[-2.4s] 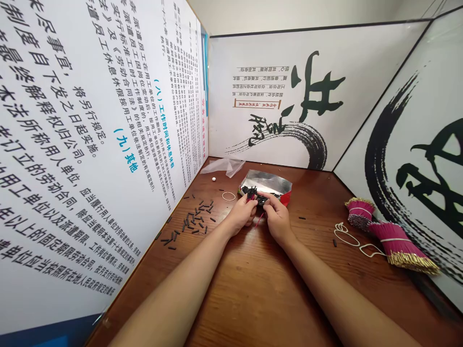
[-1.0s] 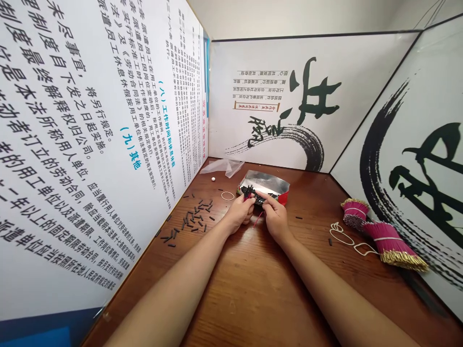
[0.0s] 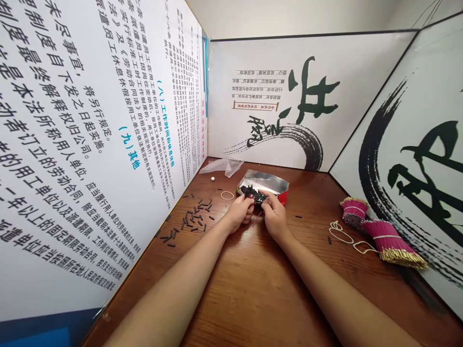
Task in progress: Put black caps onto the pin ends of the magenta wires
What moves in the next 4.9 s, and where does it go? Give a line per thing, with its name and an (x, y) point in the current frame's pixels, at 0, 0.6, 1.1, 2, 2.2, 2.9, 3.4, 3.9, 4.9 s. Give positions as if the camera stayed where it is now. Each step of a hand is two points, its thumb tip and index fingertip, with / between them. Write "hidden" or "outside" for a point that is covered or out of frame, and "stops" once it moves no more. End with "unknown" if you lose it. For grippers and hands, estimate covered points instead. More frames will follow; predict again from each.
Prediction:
bunch of black-capped magenta wires: (250, 196) (250, 196) (250, 196) (255, 228) stops
left hand: (256, 200)/(248, 202) (255, 200)/(251, 205) (254, 206)/(248, 206) (250, 232)/(247, 223) (259, 221)/(259, 216) (256, 202)/(256, 205) (252, 200)/(253, 205) (250, 209)/(251, 213) (244, 202)/(246, 208)
right hand: (263, 203)/(257, 192) (263, 203)/(255, 194) (264, 202)/(259, 195) (273, 197)/(268, 198) (270, 198)/(263, 199) (262, 198)/(259, 197) (259, 201)/(253, 195) (274, 197)/(266, 195) (326, 196)/(321, 193)

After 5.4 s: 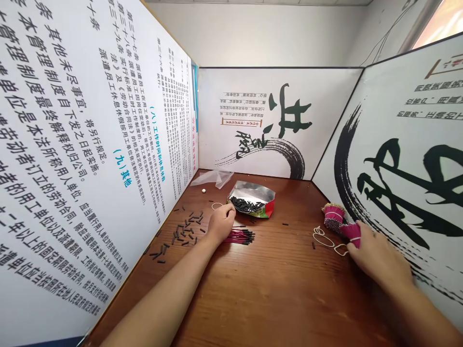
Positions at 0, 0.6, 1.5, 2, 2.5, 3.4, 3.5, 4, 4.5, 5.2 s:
large banded bundle of magenta wires: (353, 233) (298, 229) (273, 244) (275, 244) (278, 245) (276, 244) (276, 245) (277, 245) (278, 246) (282, 247)
left hand: (232, 211)/(234, 218) (269, 243)/(270, 236) (271, 263)/(268, 245) (275, 254)/(270, 255) (276, 253)/(271, 260) (275, 254)/(271, 254) (275, 255)/(271, 255) (277, 258)/(272, 259) (279, 262)/(272, 255) (278, 262)/(273, 261)
right hand: (352, 236)/(360, 223) (296, 224)/(307, 210) (267, 231)/(268, 232) (275, 227)/(272, 235) (284, 224)/(282, 237) (280, 224)/(274, 234) (282, 224)/(276, 234) (285, 224)/(280, 233) (284, 224)/(278, 230) (293, 221)/(283, 230)

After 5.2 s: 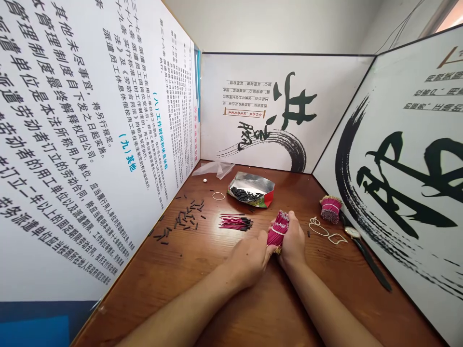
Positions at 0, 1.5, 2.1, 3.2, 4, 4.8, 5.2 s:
large banded bundle of magenta wires: (278, 232) (276, 235) (278, 233) (283, 229) (283, 229) (351, 223) (351, 231)
handful of loose gold-pinned magenta wires: hidden hidden hidden (269, 241) (249, 253) stops
left hand: (274, 246)/(268, 246) (266, 254)/(263, 247) (266, 253)/(263, 244) (260, 252)/(259, 249) (240, 261)/(244, 260) stops
right hand: (290, 210)/(280, 219) (280, 212)/(279, 219) (278, 212)/(278, 219) (289, 210)/(285, 217) (292, 210)/(288, 217) (336, 211)/(347, 204) (305, 223)/(307, 212)

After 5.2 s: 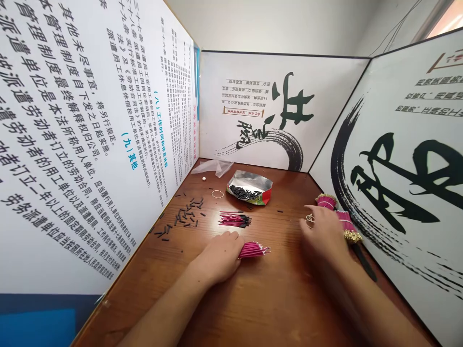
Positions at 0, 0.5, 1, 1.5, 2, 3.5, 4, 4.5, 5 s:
handful of loose gold-pinned magenta wires: (249, 251) (245, 250) (248, 251) (246, 261) (246, 263) (241, 259) (239, 262) (244, 263) (244, 263)
small bunch of gold-pinned magenta wires: hidden hidden hidden hidden hidden (207, 210) (222, 216) (226, 215) (227, 216)
left hand: (237, 254)/(241, 255) (232, 257)/(237, 250) (243, 263)/(246, 250) (244, 256)/(241, 253) (244, 242)/(243, 249) (214, 204)/(217, 210) (227, 218)/(228, 220) (229, 218)/(228, 225) (229, 218)/(229, 225)
right hand: (301, 219)/(302, 209) (246, 250)/(240, 242) (250, 250)/(245, 249) (251, 251)/(249, 252) (250, 245)/(247, 248) (246, 243)/(239, 235) (239, 264)/(234, 258) (255, 216)/(249, 217) (243, 198)/(238, 194)

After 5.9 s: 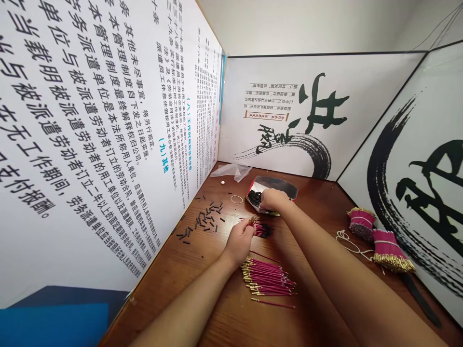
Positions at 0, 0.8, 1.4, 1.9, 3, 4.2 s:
small bunch of gold-pinned magenta wires: (252, 225) (252, 221) (253, 223) (253, 223) (257, 227) (268, 213)
left hand: (254, 227)/(253, 234) (253, 225)/(254, 226) (257, 229)/(256, 229) (257, 227)/(257, 228) (257, 229)/(260, 236) (268, 218)/(269, 218)
right hand: (261, 208)/(263, 204) (268, 211)/(266, 210) (269, 215)/(264, 214) (269, 215)/(265, 214) (285, 208)/(280, 209) (283, 206)/(279, 207)

